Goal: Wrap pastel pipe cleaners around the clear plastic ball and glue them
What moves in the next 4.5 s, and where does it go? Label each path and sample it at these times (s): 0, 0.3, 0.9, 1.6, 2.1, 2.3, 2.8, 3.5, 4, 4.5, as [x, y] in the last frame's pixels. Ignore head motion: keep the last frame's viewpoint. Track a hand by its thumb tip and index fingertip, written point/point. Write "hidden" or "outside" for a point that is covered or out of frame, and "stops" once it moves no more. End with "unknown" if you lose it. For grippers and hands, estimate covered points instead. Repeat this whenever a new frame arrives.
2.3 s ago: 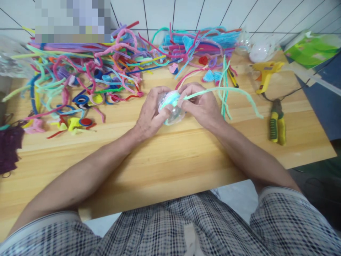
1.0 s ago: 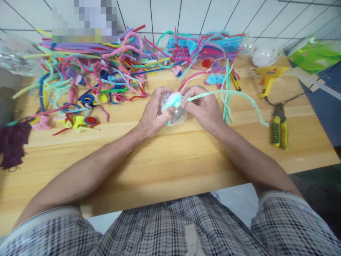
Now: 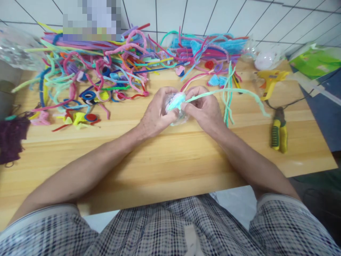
right hand: [176, 105]/[186, 101] [177, 105]/[186, 101] [176, 107]/[184, 99] [178, 105]/[185, 99] [182, 100]/[185, 105] [182, 100]/[185, 104] [176, 101]/[186, 102] [177, 101]/[185, 101] [176, 102]/[186, 101] [181, 101]/[187, 102]

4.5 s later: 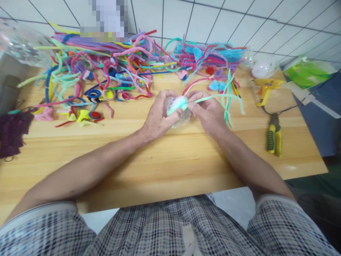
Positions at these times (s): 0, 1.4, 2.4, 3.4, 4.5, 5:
left hand: [184, 112]/[177, 98] [183, 117]/[180, 97] [180, 114]/[178, 97] [178, 124]/[182, 97] [181, 119]/[185, 98] [179, 115]/[183, 95]

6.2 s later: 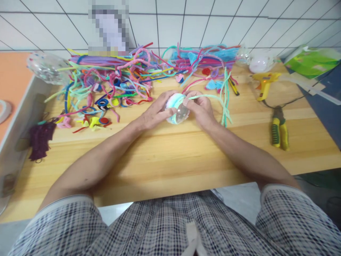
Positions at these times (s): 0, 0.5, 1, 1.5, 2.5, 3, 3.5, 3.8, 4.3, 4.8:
clear plastic ball with pastel wrapping: [178, 109] [178, 108] [177, 110] [177, 109] [178, 109] [175, 105] [176, 100] [175, 100] [176, 101] [178, 101]
mint green pipe cleaner: [202, 95] [202, 96] [202, 96] [202, 96] [200, 98] [197, 84] [194, 81] [196, 86] [196, 86] [198, 83]
left hand: [177, 112]/[179, 95] [176, 113]/[178, 95] [177, 113]/[178, 95] [177, 112]/[179, 95] [179, 118]/[182, 97] [173, 113]/[172, 90] [178, 105]/[173, 84] [179, 106]/[170, 85] [179, 111]/[173, 86] [181, 110]/[178, 85]
right hand: [181, 99]/[186, 102] [180, 100]/[185, 102] [180, 99]/[186, 102] [181, 99]/[187, 102] [181, 104]/[185, 106] [177, 102]/[183, 96] [182, 110]/[183, 103] [180, 106]/[184, 106] [179, 109]/[184, 110] [186, 106]/[188, 106]

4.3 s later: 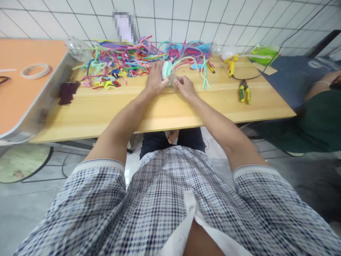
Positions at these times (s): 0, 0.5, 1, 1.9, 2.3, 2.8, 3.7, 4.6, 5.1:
clear plastic ball with pastel wrapping: [169, 73] [170, 69] [172, 74] [174, 78] [172, 76] [169, 72] [168, 69] stops
mint green pipe cleaner: [182, 59] [183, 53] [183, 62] [188, 65] [184, 61] [179, 54] [179, 55] stops
left hand: [171, 79]/[167, 62] [172, 73]/[170, 59] [175, 79]/[173, 63] [176, 85]/[175, 71] [171, 74]/[174, 68] [169, 70]/[169, 65] [168, 75]/[170, 63] stops
right hand: [172, 79]/[176, 82] [176, 70]/[177, 75] [180, 79]/[180, 69] [175, 71]/[178, 73] [171, 68]/[175, 71] [170, 62]/[171, 67] [170, 60]/[172, 66] [170, 60]/[173, 67] [170, 62]/[173, 69]

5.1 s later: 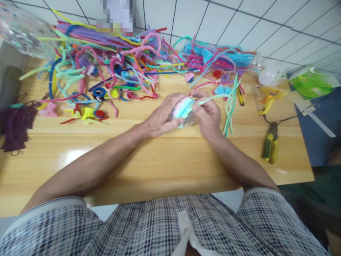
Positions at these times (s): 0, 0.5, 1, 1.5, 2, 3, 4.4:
mint green pipe cleaner: [206, 100] [205, 101] [205, 98] [205, 97] [205, 98] [199, 91] [201, 89]
left hand: [184, 124]/[191, 99] [183, 126]/[190, 100] [183, 128]/[190, 100] [183, 124]/[189, 100] [181, 124]/[190, 101] [183, 109]/[180, 95] [179, 112]/[176, 96]
right hand: [190, 104]/[191, 108] [188, 106]/[194, 108] [187, 108]/[192, 106] [191, 105]/[193, 105] [190, 106]/[193, 105] [183, 110]/[189, 98] [175, 124]/[178, 105]

